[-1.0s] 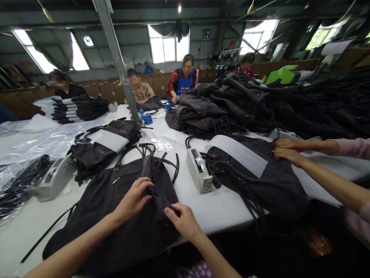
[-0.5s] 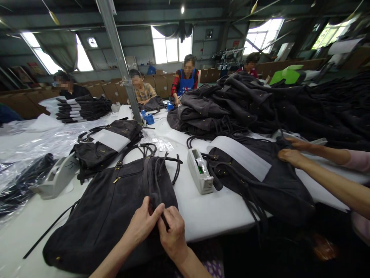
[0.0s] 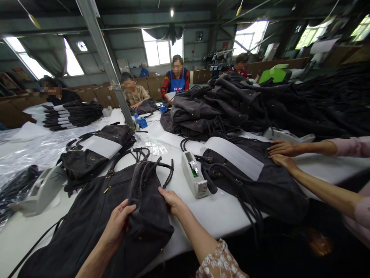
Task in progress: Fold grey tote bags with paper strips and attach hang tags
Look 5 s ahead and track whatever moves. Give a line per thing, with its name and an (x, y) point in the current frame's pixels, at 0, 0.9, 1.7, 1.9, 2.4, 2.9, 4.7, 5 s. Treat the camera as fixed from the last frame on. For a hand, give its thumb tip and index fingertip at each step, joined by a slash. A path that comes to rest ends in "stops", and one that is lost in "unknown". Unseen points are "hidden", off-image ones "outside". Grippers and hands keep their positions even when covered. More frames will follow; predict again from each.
dark grey tote bag: (107, 220) (104, 224) (85, 223) (71, 230) (86, 205) (97, 198) (109, 197) (105, 199)
left hand: (138, 205)/(140, 204) (141, 205)/(144, 195) (81, 223)/(95, 212) (7, 251)/(28, 240) (44, 223)/(60, 214) (87, 195)/(97, 192) (91, 195)/(93, 182) (58, 221)/(73, 212)
right hand: (160, 186)/(162, 193) (150, 203)/(147, 214) unknown

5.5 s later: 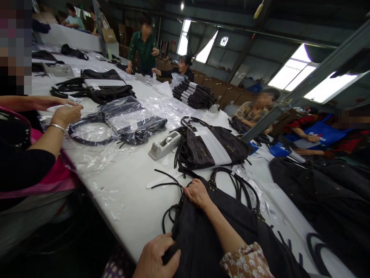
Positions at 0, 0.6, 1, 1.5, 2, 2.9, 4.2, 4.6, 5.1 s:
dark grey tote bag: (223, 236) (219, 261) outside outside outside outside (240, 272) (240, 264) (236, 264)
left hand: (175, 251)/(174, 256) (170, 246)/(167, 236) outside (172, 260)/(171, 255) (179, 263)/(176, 253) outside/(205, 277) outside/(208, 277) (182, 247)/(187, 249) (165, 239)/(163, 247)
right hand: (182, 188)/(186, 196) (187, 192)/(188, 191) outside outside outside outside outside outside outside

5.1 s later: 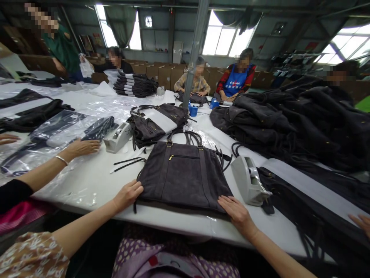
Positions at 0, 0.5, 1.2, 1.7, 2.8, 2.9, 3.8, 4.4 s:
left hand: (137, 189)/(139, 195) (136, 188)/(153, 188) (151, 190)/(169, 187) (146, 197)/(164, 189) (178, 208)/(174, 208) (185, 207)/(185, 203) (190, 215)/(203, 210) (192, 216)/(204, 209)
right hand: (231, 207)/(218, 201) (231, 213)/(220, 199) (224, 203)/(212, 195) (226, 214)/(214, 198) (215, 215)/(209, 199) (214, 215)/(209, 199) (206, 204)/(204, 190) (209, 192)/(209, 186)

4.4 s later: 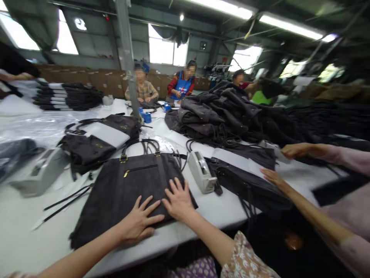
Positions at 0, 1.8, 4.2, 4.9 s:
left hand: (154, 231)/(165, 217) (93, 199)/(91, 192) unknown
right hand: (166, 198)/(167, 190) (172, 196)/(170, 185) (186, 189)/(187, 188) (186, 187)/(188, 186)

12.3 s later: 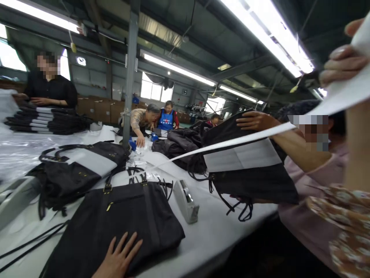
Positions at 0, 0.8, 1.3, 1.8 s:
dark grey tote bag: (124, 224) (118, 228) (109, 214) (116, 195)
white paper strip: hidden (252, 270) (159, 254) (155, 217)
left hand: (132, 277)/(142, 243) (127, 259)/(140, 229) (126, 208)/(133, 194) (124, 185)/(129, 177)

